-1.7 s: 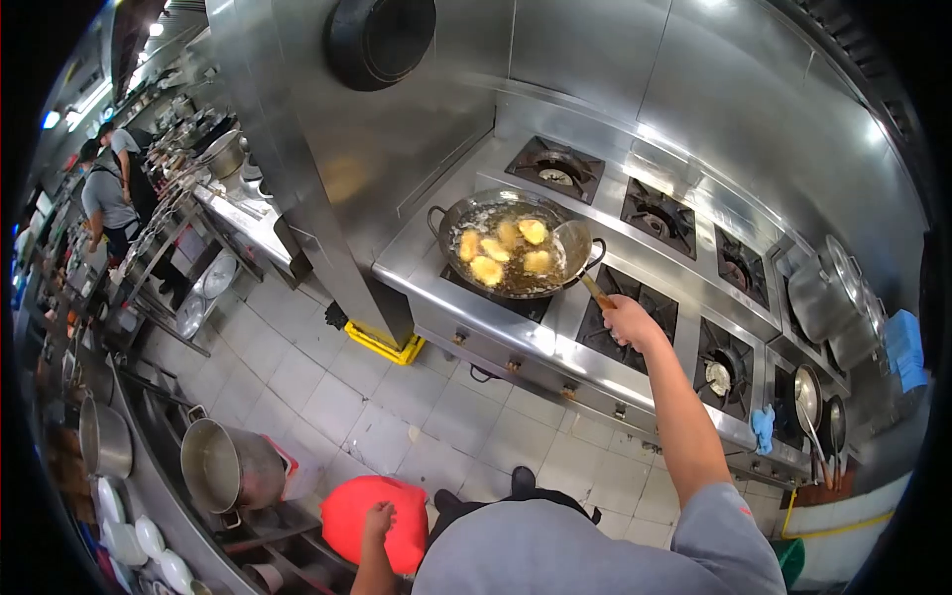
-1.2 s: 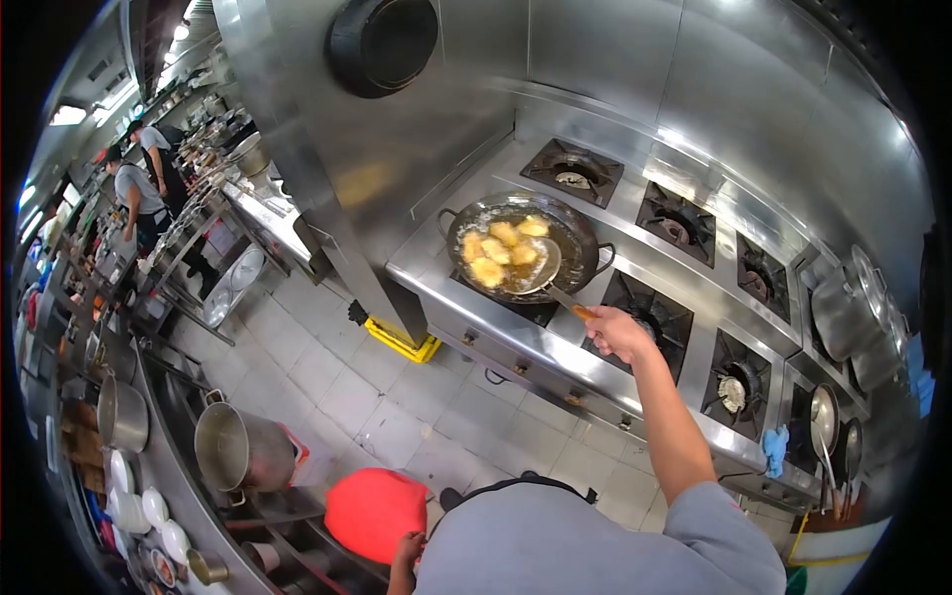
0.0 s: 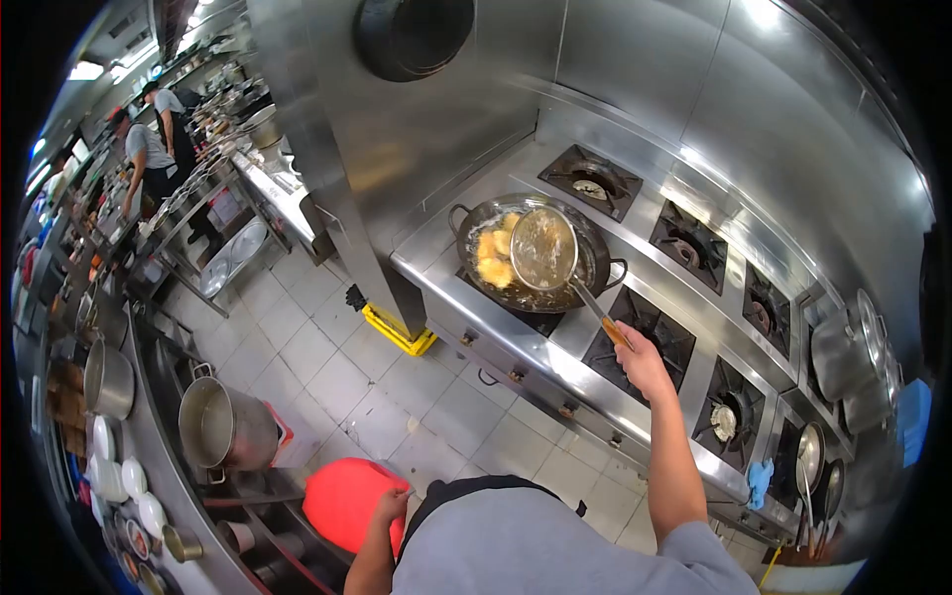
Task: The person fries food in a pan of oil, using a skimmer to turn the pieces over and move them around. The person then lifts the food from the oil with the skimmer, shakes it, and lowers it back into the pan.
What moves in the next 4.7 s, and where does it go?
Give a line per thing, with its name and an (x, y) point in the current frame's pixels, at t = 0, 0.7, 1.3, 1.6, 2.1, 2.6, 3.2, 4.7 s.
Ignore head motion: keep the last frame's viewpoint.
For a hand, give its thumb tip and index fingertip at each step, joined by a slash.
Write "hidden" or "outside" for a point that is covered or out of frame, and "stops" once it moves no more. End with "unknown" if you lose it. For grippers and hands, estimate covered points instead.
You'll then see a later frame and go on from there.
mesh skimmer with wooden handle: (544, 250) (523, 271) (589, 249) (575, 250) (601, 232) (603, 237) (580, 264) (568, 223)
golden battered food pieces: (497, 250) (504, 238) (523, 245) (519, 242) (513, 249) (522, 242) (523, 245) (511, 251)
left hand: (408, 489)/(407, 489) (408, 518)/(409, 519) (413, 512)/(411, 511) (419, 511)/(417, 512) (419, 503)/(417, 503) (417, 508)/(416, 508) (409, 506)/(408, 507) (411, 515)/(412, 515)
right hand: (619, 346)/(618, 324) (589, 350)/(580, 334) (634, 346)/(636, 326) (629, 344)/(634, 321) (647, 334)/(651, 312) (642, 318)/(648, 299) (640, 343)/(634, 322) (607, 294)/(605, 277)

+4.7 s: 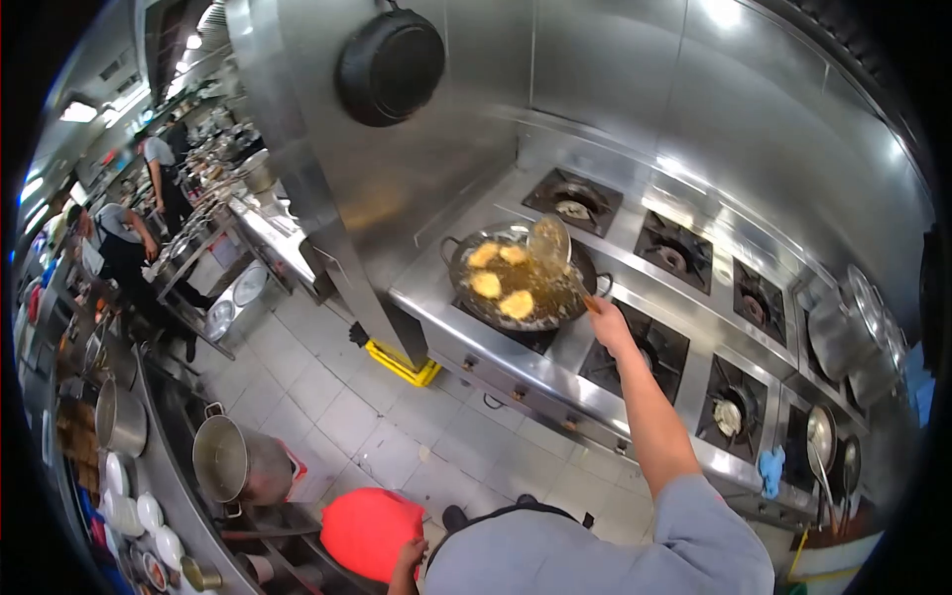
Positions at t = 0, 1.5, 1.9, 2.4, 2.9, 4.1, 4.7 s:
mesh skimmer with wooden handle: (550, 245) (578, 263) (569, 280) (576, 257) (553, 235) (576, 231) (567, 244)
right hand: (594, 308)/(591, 292) (615, 340)/(621, 319) (611, 349)/(606, 333) (619, 338)/(622, 319) (595, 322)/(600, 304) (620, 308)/(624, 289) (614, 314)/(614, 294)

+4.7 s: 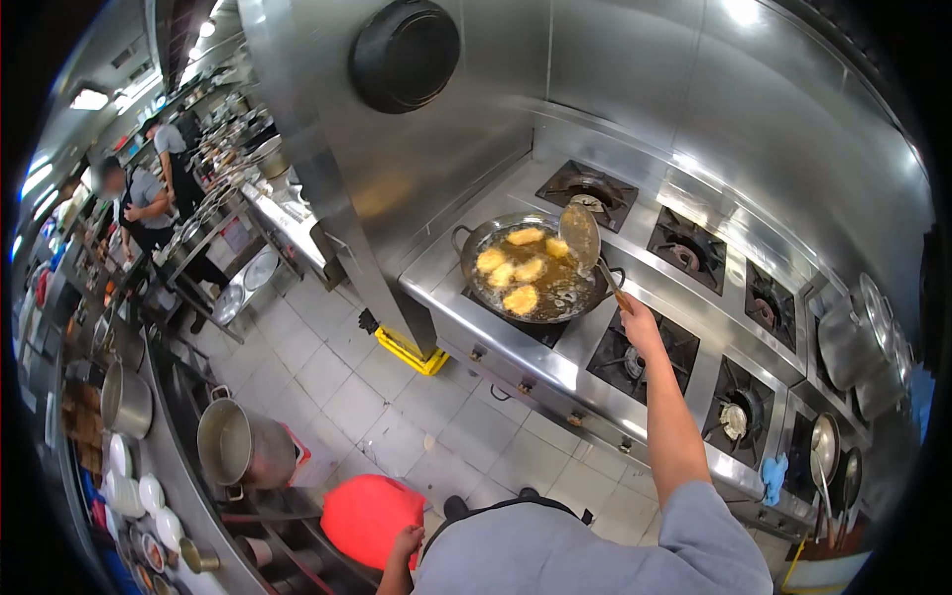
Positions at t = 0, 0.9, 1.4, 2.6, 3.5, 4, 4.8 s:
mesh skimmer with wooden handle: (580, 237) (580, 267) (559, 286) (577, 245) (604, 235) (564, 269) (601, 236)
right hand: (624, 310)/(625, 289) (631, 333)/(628, 317) (642, 355)/(633, 339) (622, 308)/(622, 292) (647, 309)/(652, 289) (622, 340)/(620, 322) (642, 317)/(648, 300)

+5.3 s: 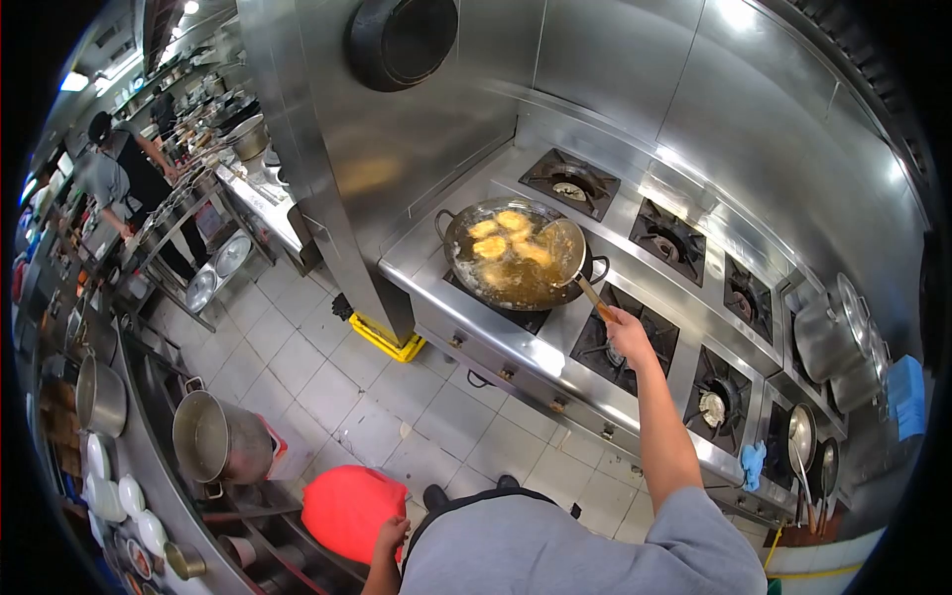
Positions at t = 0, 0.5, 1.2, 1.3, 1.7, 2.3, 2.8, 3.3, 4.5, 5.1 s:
mesh skimmer with wooden handle: (561, 253) (567, 254) (567, 254) (564, 257) (567, 257) (582, 233) (555, 252) (568, 239) (566, 254) (585, 225)
right hand: (610, 323)/(608, 305) (630, 337)/(627, 317) (615, 327)/(618, 311) (617, 334)/(617, 318) (628, 344)/(625, 325) (617, 310)/(622, 293) (604, 336)/(603, 318) (615, 327)/(617, 309) (630, 343)/(628, 322) (625, 299)/(630, 282)

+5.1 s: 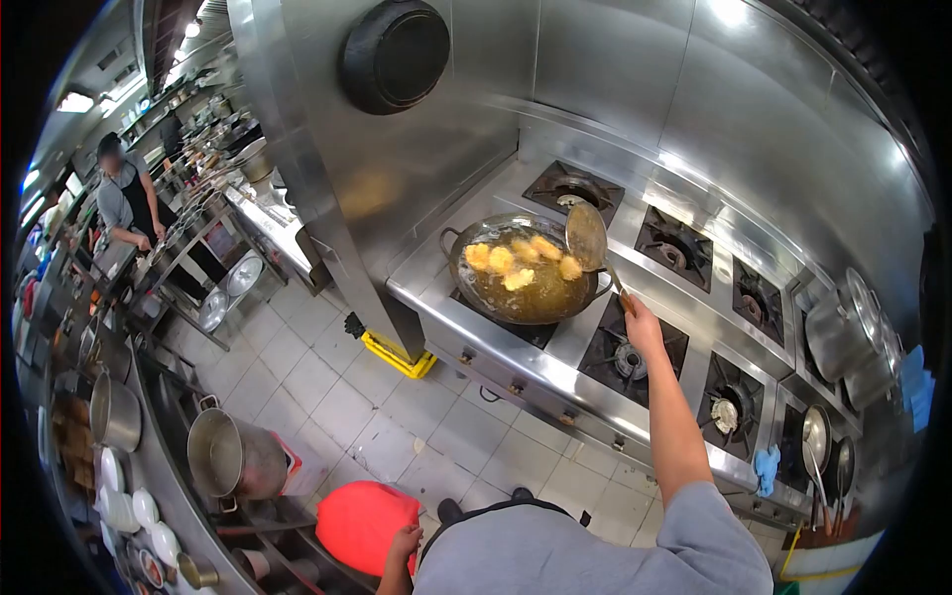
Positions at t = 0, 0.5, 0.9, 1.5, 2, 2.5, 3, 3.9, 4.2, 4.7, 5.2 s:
mesh skimmer with wooden handle: (586, 238) (568, 268) (581, 258) (577, 256) (564, 281) (591, 244) (569, 269) (567, 229) (561, 230) (536, 243) (570, 234)
right hand: (629, 310)/(633, 293) (622, 346)/(621, 329) (637, 347)/(637, 328) (630, 319)/(632, 299) (638, 357)/(632, 338) (642, 330)/(641, 311) (620, 342)/(618, 322) (615, 311)/(614, 294) (603, 296)/(603, 278) (582, 300)/(577, 289) (630, 319)/(628, 302)

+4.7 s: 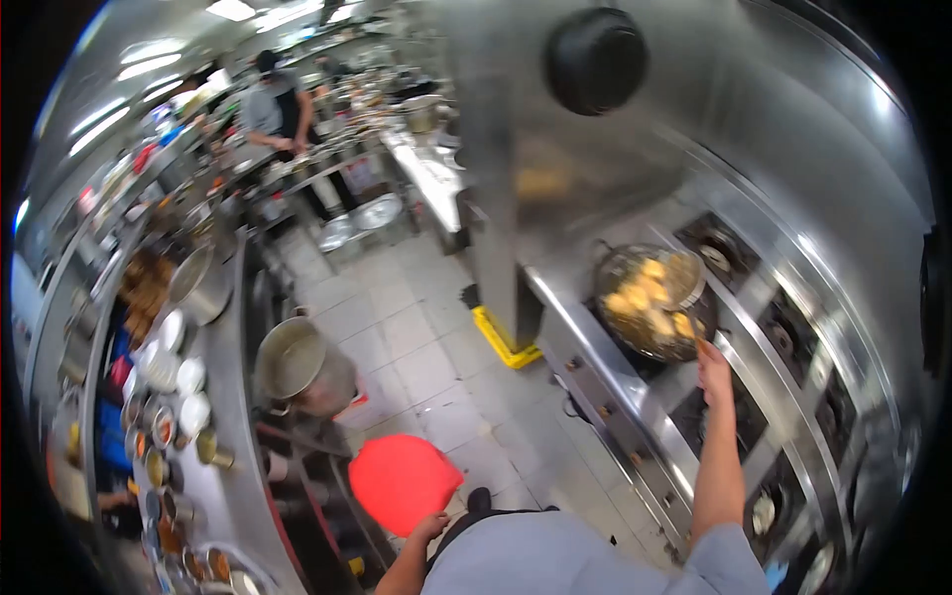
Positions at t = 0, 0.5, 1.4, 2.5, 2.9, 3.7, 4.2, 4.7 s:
mesh skimmer with wooden handle: (681, 283) (713, 286) (696, 309) (690, 324) (680, 324) (722, 290) (686, 294) (687, 281)
left hand: (452, 515)/(450, 518) (459, 506)/(458, 505) stops
right hand: (702, 351)/(700, 339) (736, 383)/(739, 367) (718, 398)/(722, 381) (714, 409)/(715, 391) (709, 416)/(710, 400) (731, 370)/(737, 356) (702, 371)/(705, 355) (712, 382)/(716, 365)

